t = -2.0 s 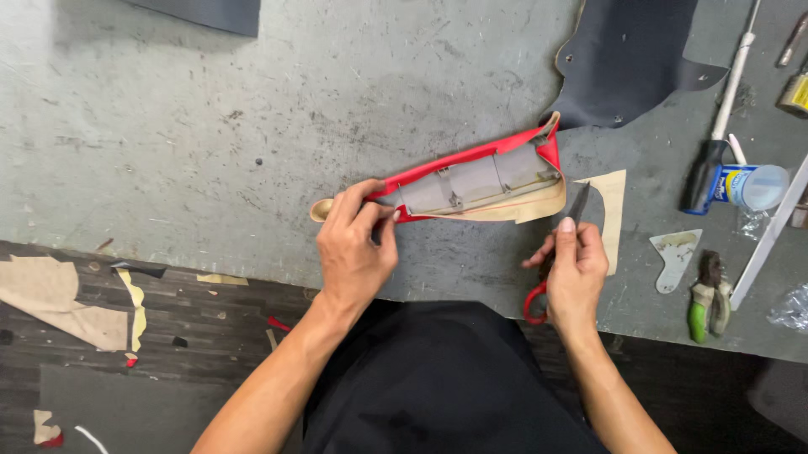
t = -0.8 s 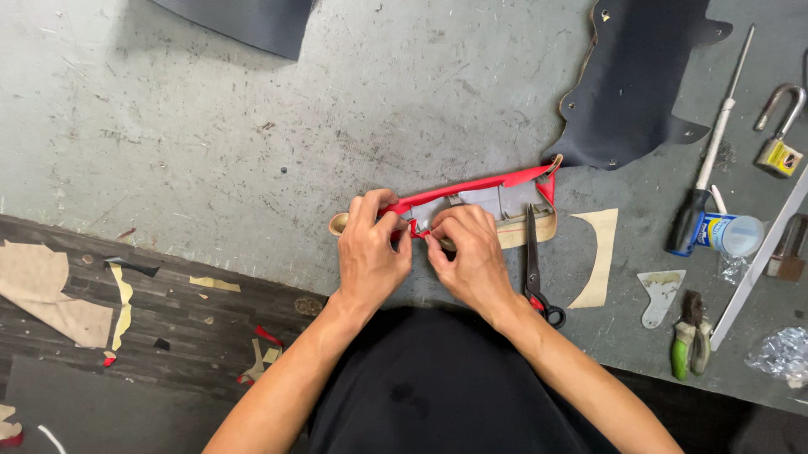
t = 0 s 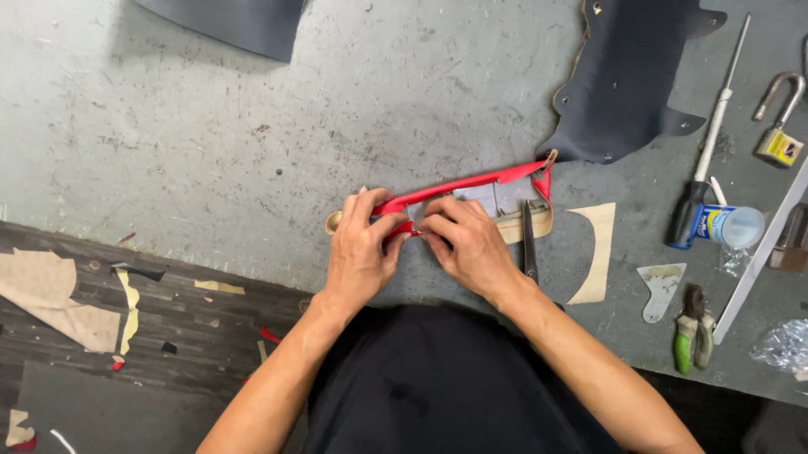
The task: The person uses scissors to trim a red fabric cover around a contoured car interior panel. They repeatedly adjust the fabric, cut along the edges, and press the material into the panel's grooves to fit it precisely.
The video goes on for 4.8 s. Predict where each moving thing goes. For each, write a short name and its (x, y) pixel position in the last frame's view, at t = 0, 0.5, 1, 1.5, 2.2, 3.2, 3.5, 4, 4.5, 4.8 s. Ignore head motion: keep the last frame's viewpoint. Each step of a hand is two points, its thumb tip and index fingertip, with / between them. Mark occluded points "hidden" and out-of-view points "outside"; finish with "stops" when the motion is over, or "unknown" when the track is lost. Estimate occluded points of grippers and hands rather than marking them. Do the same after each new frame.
left hand: (405, 235)/(404, 220) (401, 240)/(396, 233) (395, 240)/(393, 235) (398, 235)/(391, 235) (402, 233)/(391, 232) (400, 232)/(391, 230) (401, 231)/(391, 231) (399, 231)/(391, 228) (414, 239)/(399, 211) (416, 233)/(408, 206)
right hand: (424, 238)/(424, 225) (432, 245)/(424, 232) (435, 245)/(428, 236) (434, 244)/(432, 236) (425, 237)/(417, 224) (420, 237)/(429, 232) (421, 242)/(430, 235) (424, 227)/(420, 221) (418, 224)/(419, 217) (465, 238)/(472, 210)

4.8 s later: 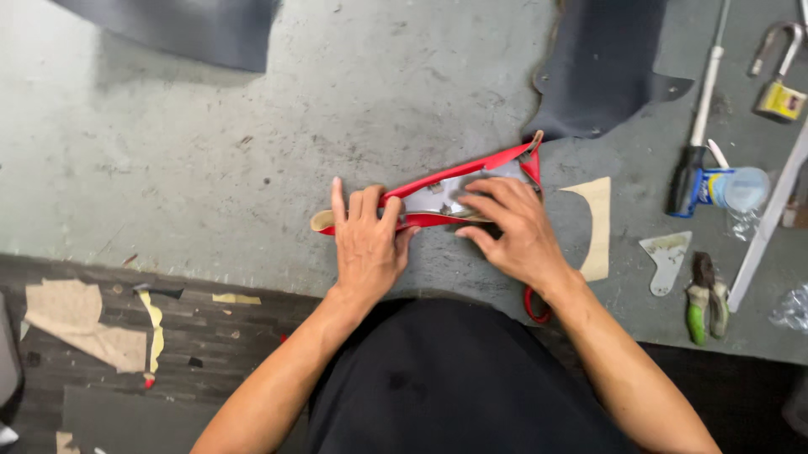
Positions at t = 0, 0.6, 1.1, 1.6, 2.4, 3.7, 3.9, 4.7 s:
scissors with red and black handles: (537, 303) (537, 303) (533, 250) (539, 262) (487, 304) (561, 275) (570, 266) (570, 266)
left hand: (411, 231)/(399, 205) (427, 220)/(423, 214) (435, 220)/(439, 210) (438, 224)/(440, 217) (432, 221)/(428, 223) (430, 212)/(424, 208) (429, 217)/(426, 209) (428, 219)/(421, 214)
right hand: (459, 231)/(463, 202) (471, 217)/(471, 207) (524, 231)/(546, 212) (531, 253)/(534, 231) (466, 232)/(457, 253) (528, 226)/(546, 204) (458, 233)/(465, 216) (455, 214)/(464, 213)

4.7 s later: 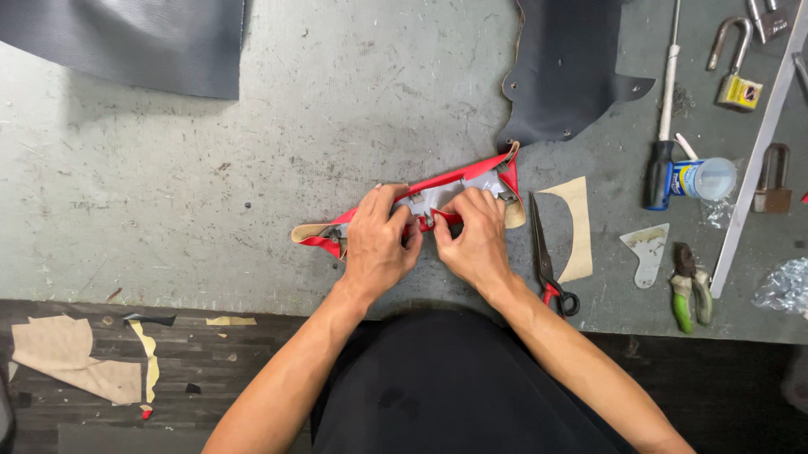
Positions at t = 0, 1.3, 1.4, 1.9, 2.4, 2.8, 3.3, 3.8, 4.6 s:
car interior panel with red fabric cover: (424, 206) (439, 212) (431, 210) (435, 208) (435, 207) (429, 209) (423, 208) stops
left hand: (410, 227)/(402, 224) (424, 228)/(421, 222) (417, 226)/(415, 219) (427, 239)/(423, 216) (418, 225)/(423, 216) (403, 235)/(410, 218) (405, 221)/(405, 211) (401, 218)/(397, 204) (416, 239)/(399, 219)

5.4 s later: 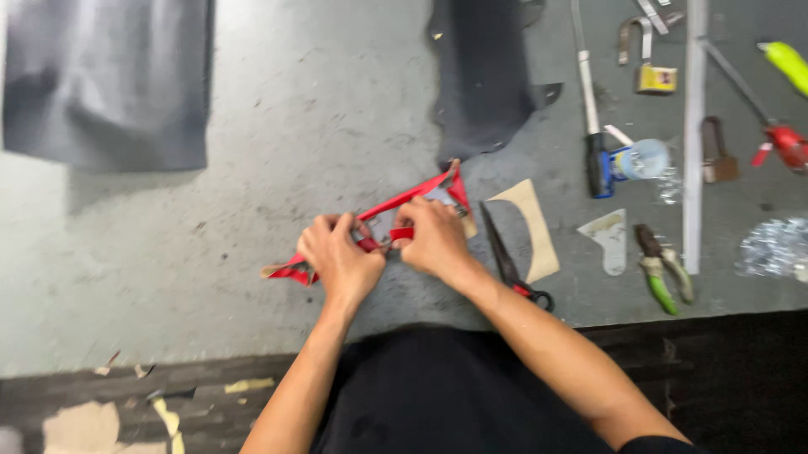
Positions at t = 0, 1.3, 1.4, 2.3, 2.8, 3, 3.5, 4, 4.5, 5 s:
car interior panel with red fabric cover: (383, 227) (380, 220) (377, 222) (383, 226) (385, 226) (386, 227) (385, 226) (381, 228) (385, 219) (392, 204)
scissors with red and black handles: (509, 269) (444, 301) (440, 304) (428, 301) (430, 301) (431, 301) (429, 300) (436, 302) (443, 309) (462, 294)
left hand: (376, 242)/(366, 235) (384, 247)/(378, 243) (383, 247)/(377, 244) (386, 251)/(386, 248) (389, 250)/(389, 248) (390, 251)/(389, 249) (390, 254)/(385, 249) (383, 245)/(375, 244) (375, 237)/(375, 230) (396, 228)/(386, 216)
right hand: (395, 242)/(400, 229) (423, 253)/(422, 271) (418, 249)/(417, 268) (412, 245)/(412, 260) (414, 246)/(414, 260) (414, 246)/(413, 260) (413, 247)/(411, 260) (413, 250)/(412, 265) (417, 259)/(416, 274) (434, 243)/(417, 254)

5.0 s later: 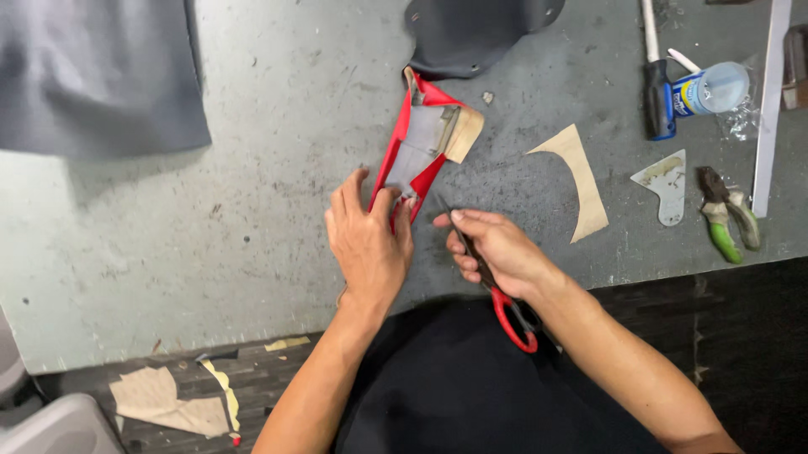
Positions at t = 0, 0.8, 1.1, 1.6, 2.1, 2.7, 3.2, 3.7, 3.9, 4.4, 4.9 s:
car interior panel with red fabric cover: (401, 177) (407, 176) (403, 178) (419, 171) (418, 170) (418, 165) (418, 159) (419, 159) (420, 159) (411, 152) (405, 161)
scissors with red and black handles: (487, 280) (494, 275) (524, 219) (515, 211) (508, 203) (508, 203) (507, 208) (501, 208) (500, 211) (515, 197) (522, 185)
left hand: (409, 204)/(395, 192) (417, 149)/(402, 149) (406, 140)/(392, 147) (419, 173)/(415, 153) (413, 168)/(427, 158) (423, 161)/(421, 153) (422, 160)/(424, 151) (423, 160)/(426, 149) (425, 159)/(426, 148) (420, 141)/(398, 126) (403, 140)/(394, 144)
right hand: (455, 215)/(437, 228) (459, 216)/(441, 228) (476, 189)/(470, 186) (454, 186)/(455, 181) (453, 189)/(454, 192) (454, 188)/(449, 192) (457, 186)/(455, 190) (451, 191)/(453, 196) (451, 194)/(450, 197) (467, 176)/(466, 178) (477, 163)/(479, 164)

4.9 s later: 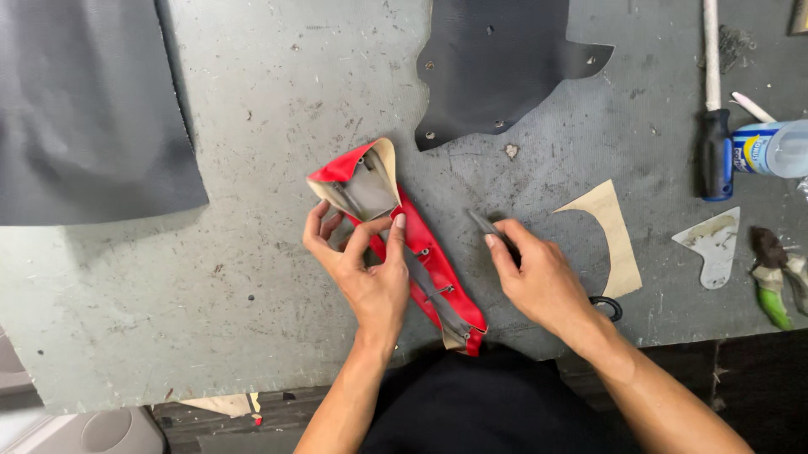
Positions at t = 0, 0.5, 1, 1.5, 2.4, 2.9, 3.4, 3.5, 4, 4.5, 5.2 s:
car interior panel with red fabric cover: (404, 245) (404, 253) (407, 253) (410, 254) (428, 256) (430, 256) (433, 271) (435, 267) (439, 264) stops
scissors with red and black handles: (543, 271) (544, 262) (562, 300) stops
left hand: (402, 220)/(392, 224) (407, 227)/(397, 229) (416, 228)/(403, 235) (415, 228)/(400, 235) (420, 227)/(405, 225) (422, 224)/(405, 215) (442, 231)/(411, 218) (436, 219)/(412, 206) (432, 213)/(411, 206) (430, 207)/(409, 213) (431, 204)/(414, 199)
right hand: (491, 239)/(497, 233) (480, 215)/(483, 194) (427, 215)/(426, 213) (428, 222)/(427, 212) (434, 243)/(437, 217) (431, 222)/(446, 209) (442, 234)/(439, 196) (439, 237)/(436, 198) (443, 234)/(438, 203) (446, 236)/(440, 203) (439, 240)/(434, 207)

